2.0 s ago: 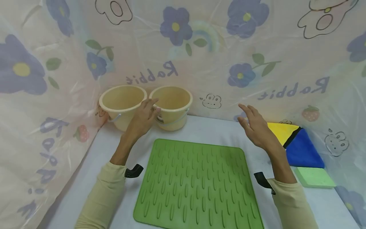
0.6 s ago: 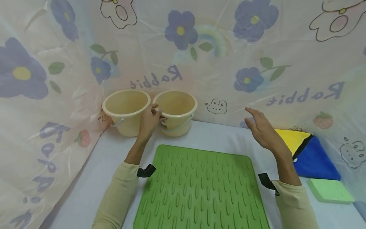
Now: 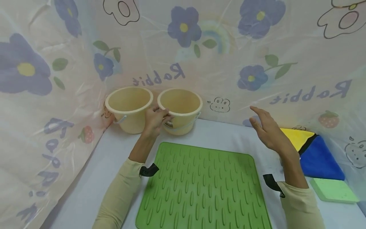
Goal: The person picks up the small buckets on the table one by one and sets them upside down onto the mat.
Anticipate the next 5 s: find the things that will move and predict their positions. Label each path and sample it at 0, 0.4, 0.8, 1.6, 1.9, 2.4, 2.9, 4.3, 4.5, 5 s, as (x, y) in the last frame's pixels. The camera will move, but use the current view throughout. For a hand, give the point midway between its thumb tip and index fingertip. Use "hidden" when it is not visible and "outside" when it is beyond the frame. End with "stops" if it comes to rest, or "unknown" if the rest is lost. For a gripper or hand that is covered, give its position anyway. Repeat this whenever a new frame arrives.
small cream plastic bucket: (180, 111) (186, 111) (189, 107) (207, 105) (210, 104) (214, 106) (218, 105) (234, 92) (235, 91) (238, 99)
left hand: (167, 107) (173, 107) (173, 105) (190, 118) (195, 122) (199, 125) (198, 127) (191, 116) (191, 115) (198, 116)
right hand: (254, 113) (249, 113) (246, 113) (240, 115) (240, 117) (242, 118) (247, 118) (269, 126) (269, 132) (273, 135)

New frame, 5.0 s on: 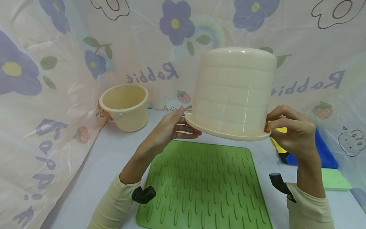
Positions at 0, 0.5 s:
small cream plastic bucket: (233, 94) (234, 103)

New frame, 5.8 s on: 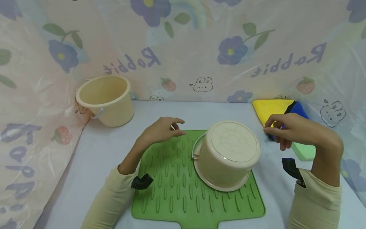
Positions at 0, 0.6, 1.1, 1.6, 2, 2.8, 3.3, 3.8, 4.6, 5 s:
small cream plastic bucket: (106, 101) (106, 101) (106, 101) (106, 101) (105, 101) (110, 84) (118, 74) (129, 74) (151, 74) (154, 80)
left hand: (187, 129) (154, 102) (92, 81) (78, 91) (84, 96) (90, 86) (96, 81) (110, 87) (140, 112) (146, 123)
right hand: (267, 133) (261, 125) (243, 151) (243, 150) (243, 151) (242, 150) (242, 148) (203, 136) (181, 108) (188, 105)

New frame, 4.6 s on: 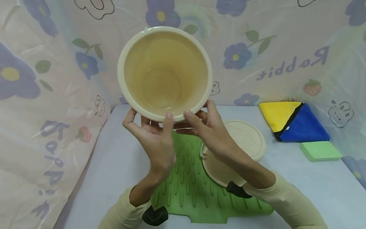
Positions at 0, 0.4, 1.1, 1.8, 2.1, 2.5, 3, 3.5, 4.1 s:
small cream plastic bucket: (165, 74) (167, 79) (171, 107) (169, 98) (168, 95) (163, 115) (163, 133) (166, 146) hidden
left hand: (154, 109) (159, 118) (133, 85) (134, 124) (130, 123) (127, 130) (131, 139) (142, 149) unknown
right hand: (189, 106) (196, 103) (204, 120) (206, 129) (209, 134) (204, 141) (196, 163) (196, 170) unknown

